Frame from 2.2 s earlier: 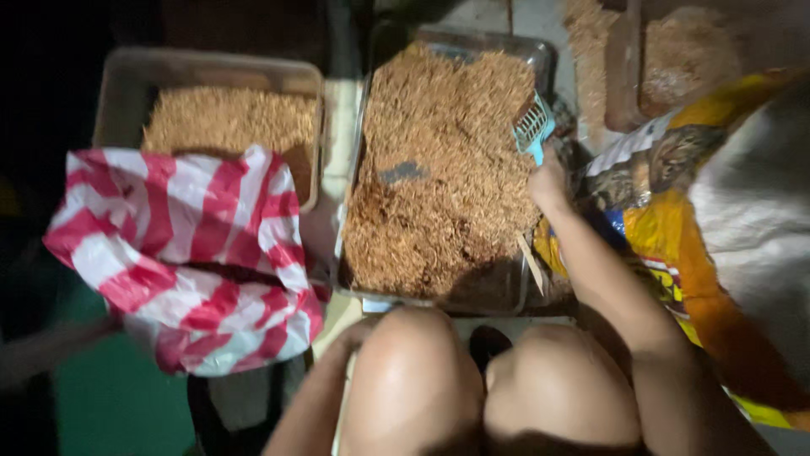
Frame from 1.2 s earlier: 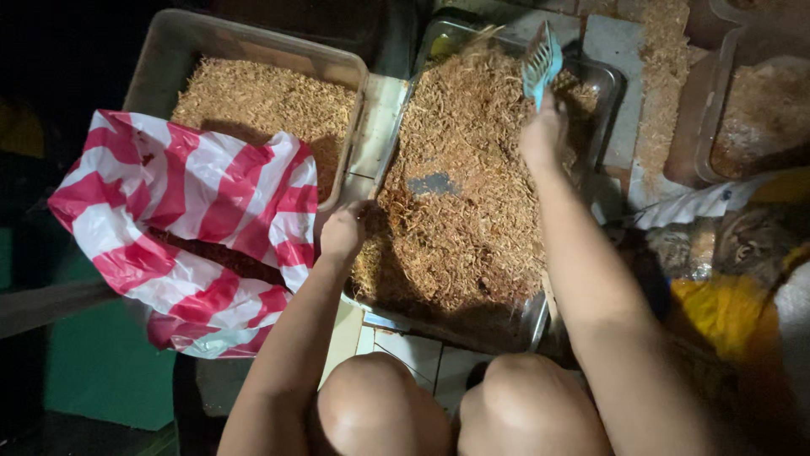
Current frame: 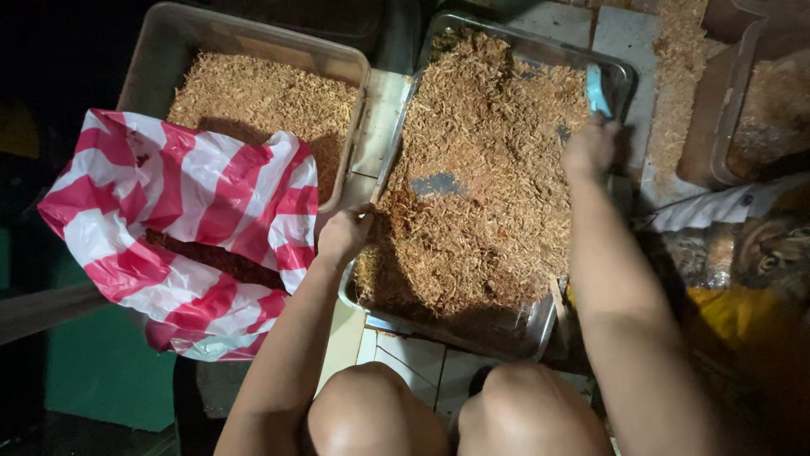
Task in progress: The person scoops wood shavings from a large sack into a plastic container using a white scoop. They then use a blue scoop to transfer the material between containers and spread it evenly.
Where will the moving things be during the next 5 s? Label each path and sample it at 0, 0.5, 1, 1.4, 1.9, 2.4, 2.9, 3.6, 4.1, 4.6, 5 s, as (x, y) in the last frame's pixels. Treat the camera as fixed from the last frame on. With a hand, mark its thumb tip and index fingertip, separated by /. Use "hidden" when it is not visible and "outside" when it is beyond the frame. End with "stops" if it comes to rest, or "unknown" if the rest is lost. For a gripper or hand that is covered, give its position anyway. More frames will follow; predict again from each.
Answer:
blue slotted scoop: (595, 91) (612, 93) (553, 110) (570, 123) (568, 163) (583, 215) (591, 276) (591, 290) (523, 307) (578, 309) (542, 324)
gray tray of wood shavings: (483, 184) (486, 188) (475, 194) (477, 195) (489, 196) (471, 221) (455, 229) (445, 244) stops
left hand: (371, 217)/(369, 207) (361, 215)/(368, 203) (358, 233)/(363, 219) (351, 249)/(367, 232) (377, 205)/(373, 198) (359, 258)/(360, 252) (347, 283)/(339, 278) (385, 305)/(374, 294) (409, 313)/(393, 301) stops
right hand: (599, 111)/(618, 120) (601, 154)/(617, 120) (567, 160)/(566, 135) (589, 156)/(589, 139) (585, 198)/(587, 181) (600, 263)/(594, 240) (601, 311)/(602, 293) (607, 322)/(603, 323) (523, 336)/(519, 335) (609, 335)/(589, 309) (568, 336)/(562, 326)

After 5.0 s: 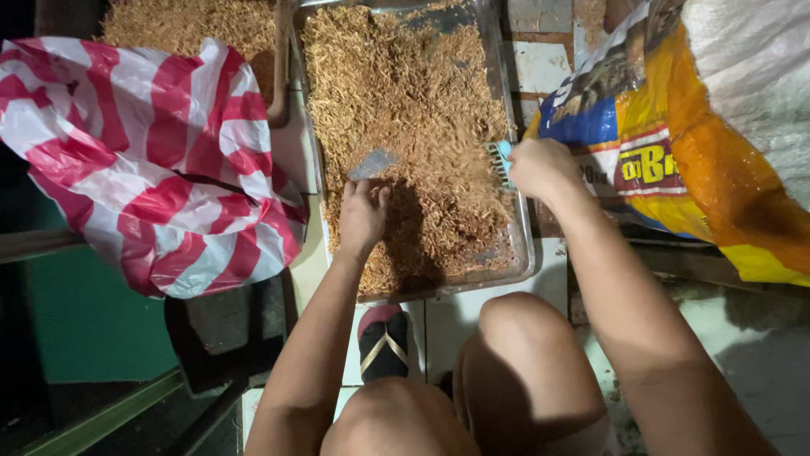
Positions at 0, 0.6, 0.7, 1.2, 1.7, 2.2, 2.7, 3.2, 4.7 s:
blue slotted scoop: (501, 163) (514, 164) (509, 171) (487, 177) (463, 180) stops
red and white striped plastic bag: (162, 165) (140, 177) (148, 178) (159, 166) (180, 170) (203, 181) (198, 183) (194, 223) (255, 218)
left hand: (384, 190)/(373, 186) (290, 156)/(260, 141) (267, 154)/(223, 128) (274, 179)/(254, 184) (308, 191)/(288, 174) (331, 213)/(321, 202) (295, 239)/(279, 208) (232, 248)/(154, 242) (101, 302)/(97, 301)
right hand: (526, 170)/(521, 167) (532, 163)/(527, 161) (523, 168)/(523, 166) (512, 182)/(501, 172) (479, 184)/(478, 179) (378, 170)/(391, 140) (299, 157)/(285, 144) (261, 237)/(242, 170) (285, 149)/(273, 148)

